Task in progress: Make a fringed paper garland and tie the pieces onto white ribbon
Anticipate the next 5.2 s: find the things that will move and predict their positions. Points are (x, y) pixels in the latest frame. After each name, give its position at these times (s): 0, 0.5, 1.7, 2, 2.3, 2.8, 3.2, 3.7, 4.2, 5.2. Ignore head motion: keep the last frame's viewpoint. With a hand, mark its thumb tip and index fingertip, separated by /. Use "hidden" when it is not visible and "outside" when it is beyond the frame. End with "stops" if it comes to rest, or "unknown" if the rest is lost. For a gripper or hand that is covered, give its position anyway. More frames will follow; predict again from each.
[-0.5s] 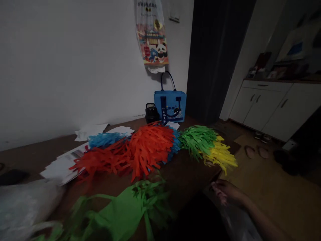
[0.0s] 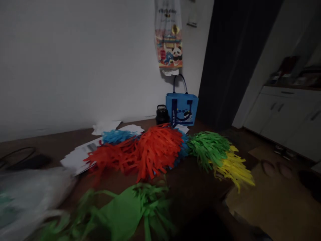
green fringed tissue paper piece: (123, 212) (130, 218) outside outside outside (131, 239) outside (130, 237) stops

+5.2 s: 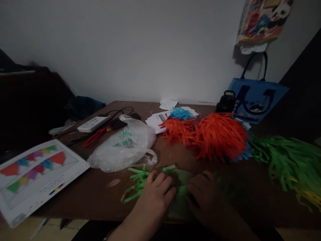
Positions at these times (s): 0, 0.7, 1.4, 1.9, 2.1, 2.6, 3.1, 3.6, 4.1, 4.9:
green fringed tissue paper piece: (181, 191) (183, 192) (181, 190) (180, 192) (179, 191) (184, 195) (184, 193) (185, 191) (188, 175) (260, 161)
green fringed tissue paper piece: (180, 206) (180, 206) (180, 206) (180, 206) (180, 206) (180, 206) (180, 206) (180, 206) (192, 189) (192, 167)
left hand: (175, 193)/(174, 197) (168, 192)/(170, 199) (174, 196)/(176, 198) (175, 192)/(175, 195) (176, 191)/(176, 197) (173, 197)/(172, 203) (171, 194)/(173, 198) (178, 187)/(176, 195) (187, 207)/(195, 211) (186, 197)/(183, 174)
right hand: (188, 190)/(188, 196) (198, 181)/(198, 187) (187, 186)/(188, 195) (186, 184)/(187, 195) (184, 186)/(185, 196) (198, 194)/(195, 200) (199, 187)/(197, 191) (191, 189)/(190, 195) (202, 174)/(197, 178) (277, 168)/(271, 165)

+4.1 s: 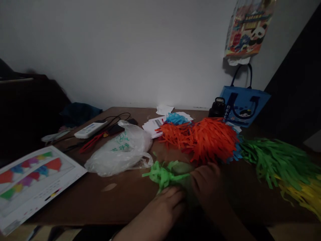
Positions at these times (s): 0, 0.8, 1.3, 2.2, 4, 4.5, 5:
green fringed tissue paper piece: (182, 177) (246, 161) (254, 188) (157, 236) hidden hidden (178, 215)
green fringed tissue paper piece: (185, 189) (187, 169) (176, 167) stops
left hand: (181, 207)/(189, 211) (181, 198)/(178, 177) (179, 198)/(189, 196) outside/(164, 237) (143, 145)/(141, 142) (158, 191)/(159, 192) (172, 211)/(174, 211)
right hand: (195, 174)/(190, 179) (260, 167)/(255, 164) (266, 223)/(246, 205) (163, 240)/(155, 232) unknown

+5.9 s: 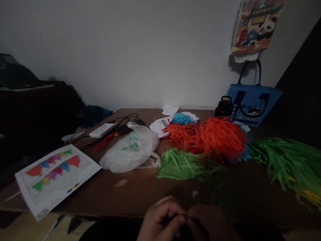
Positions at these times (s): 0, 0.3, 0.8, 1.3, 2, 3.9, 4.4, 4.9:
green fringed tissue paper piece: (187, 218) (186, 217) (185, 216) (184, 217) (185, 217) (173, 209) (191, 129) (191, 129)
left hand: (183, 215)/(185, 221) (184, 216)/(184, 222) (183, 213)/(180, 223) (182, 214)/(179, 222) (182, 214)/(182, 217) (160, 184)/(162, 189) (179, 108)/(178, 110) (172, 165)/(180, 155)
right hand: (192, 220)/(192, 226) (192, 221)/(192, 228) (191, 218)/(187, 218) (191, 226)/(183, 223) (192, 218)/(189, 223) unknown

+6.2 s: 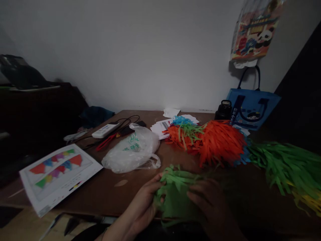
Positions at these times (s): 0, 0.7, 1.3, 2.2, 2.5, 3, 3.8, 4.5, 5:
green fringed tissue paper piece: (178, 195) (183, 191) (187, 197) (192, 192) (188, 199) (195, 198) (187, 192) (187, 192) (189, 198)
right hand: (195, 206)/(188, 197) (202, 204)/(193, 204) (205, 199)/(196, 203) (207, 213)/(195, 209) (214, 214)/(201, 214) (214, 207)/(201, 204) (202, 183)/(200, 189) (199, 198)/(195, 203) (197, 204)/(194, 210)

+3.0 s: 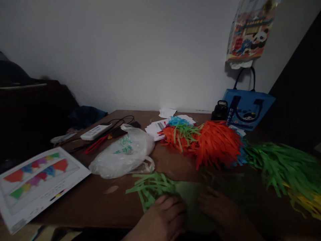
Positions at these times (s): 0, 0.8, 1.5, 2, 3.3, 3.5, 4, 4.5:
green fringed tissue paper piece: (191, 204) (183, 198) (183, 197) (185, 204) (176, 206) (176, 204) (181, 205) (181, 204)
left hand: (186, 230)/(191, 219) (168, 196)/(171, 195) (167, 196)/(168, 198) (183, 215)/(186, 216) (163, 203)/(166, 203) (171, 206)/(172, 202) (169, 205)/(168, 216) (167, 200)/(170, 204)
right hand: (211, 214)/(197, 210) (198, 188)/(196, 194) (195, 205)/(191, 210) (193, 212)/(190, 218) (185, 206)/(184, 215) (187, 203)/(187, 215) (193, 200)/(193, 209) (199, 193)/(200, 198)

